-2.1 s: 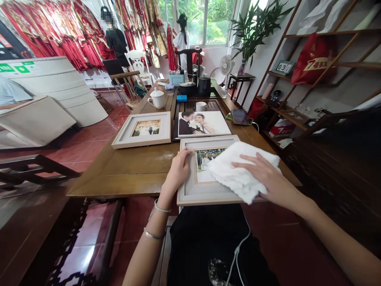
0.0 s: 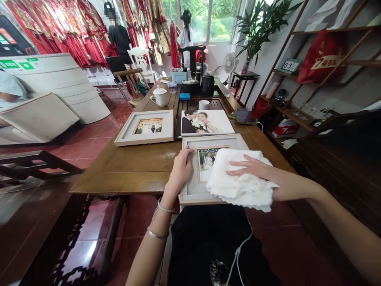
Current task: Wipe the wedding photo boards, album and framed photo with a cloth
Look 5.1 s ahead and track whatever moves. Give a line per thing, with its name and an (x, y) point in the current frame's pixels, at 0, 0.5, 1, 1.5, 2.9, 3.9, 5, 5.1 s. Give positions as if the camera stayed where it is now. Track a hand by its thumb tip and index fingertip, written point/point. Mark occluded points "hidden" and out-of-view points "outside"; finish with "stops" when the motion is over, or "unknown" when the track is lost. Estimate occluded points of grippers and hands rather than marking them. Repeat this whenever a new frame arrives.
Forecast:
white cloth: (241, 179) (249, 168) (235, 142) (270, 207) (229, 152) (245, 160) (247, 184) (252, 188)
right hand: (250, 192)/(228, 178) (253, 178)/(238, 171) (238, 151)/(229, 139) (279, 221)/(253, 195) (235, 164)/(217, 148) (256, 176)/(231, 159) (254, 193)/(234, 188) (257, 197)/(236, 191)

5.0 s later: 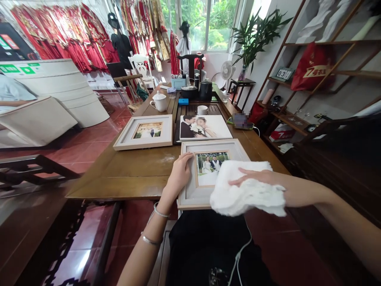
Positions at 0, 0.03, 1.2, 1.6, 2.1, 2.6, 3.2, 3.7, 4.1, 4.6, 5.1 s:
white cloth: (245, 188) (250, 192) (245, 174) (256, 190) (234, 146) (228, 171) (237, 160) (229, 158) (245, 202) (230, 144) (221, 162)
right hand: (252, 197)/(232, 193) (255, 202)/(235, 196) (252, 187)/(233, 178) (262, 204)/(242, 187) (235, 156)/(225, 144) (234, 183)/(217, 172) (245, 171)/(230, 161) (232, 171)/(217, 159) (253, 218)/(229, 201) (232, 155)/(222, 144) (226, 175)/(210, 166)

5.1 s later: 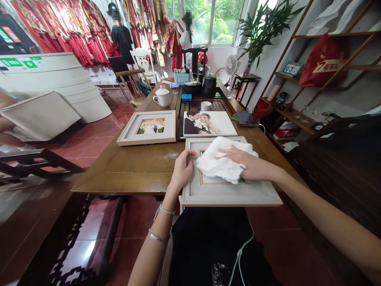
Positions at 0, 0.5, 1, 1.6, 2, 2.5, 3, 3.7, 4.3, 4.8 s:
white cloth: (225, 159) (239, 173) (221, 148) (219, 198) (244, 172) (210, 148) (216, 146) (250, 185) (238, 139) (239, 144)
right hand: (230, 172)/(214, 163) (246, 181)/(228, 174) (227, 160)/(211, 150) (234, 210)/(206, 203) (255, 184)/(239, 180) (208, 152)/(200, 144) (221, 158)/(201, 150) (253, 200)/(232, 185) (239, 150)/(228, 139) unknown

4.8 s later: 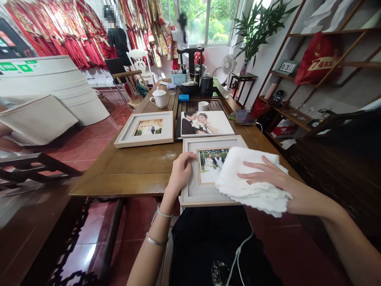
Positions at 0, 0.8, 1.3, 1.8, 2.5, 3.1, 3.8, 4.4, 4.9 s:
white cloth: (237, 143) (239, 153) (235, 145) (275, 202) (228, 140) (255, 207) (223, 143) (232, 186) (234, 167)

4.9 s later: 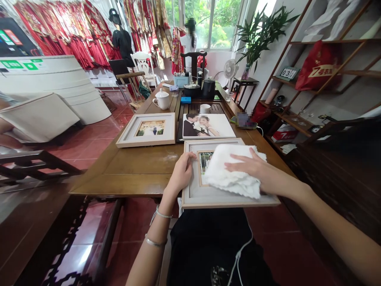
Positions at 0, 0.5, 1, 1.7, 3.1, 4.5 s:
white cloth: (235, 170) (218, 157) (236, 175) (208, 142) (243, 156) (248, 173)
right hand: (244, 178)/(224, 170) (221, 165)/(209, 159) (248, 183)/(230, 177) (214, 154)/(197, 146) (251, 169)/(236, 162) (258, 180)/(241, 167)

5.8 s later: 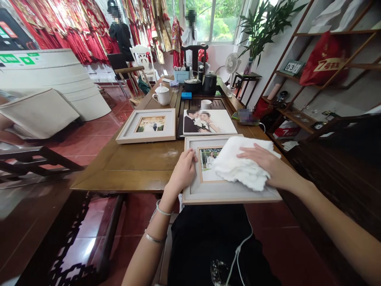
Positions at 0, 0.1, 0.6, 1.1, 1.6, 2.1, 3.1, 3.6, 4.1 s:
white cloth: (245, 161) (240, 149) (235, 159) (246, 195) (236, 142) (233, 179) (221, 147) (241, 198) (229, 154)
right hand: (248, 172)/(237, 161) (243, 159)/(233, 146) (237, 168)/(223, 156) (252, 209)/(228, 191) (236, 154)/(226, 142) (238, 188)/(220, 176) (224, 155)/(212, 148) (248, 209)/(224, 192) (233, 162)/(221, 154)

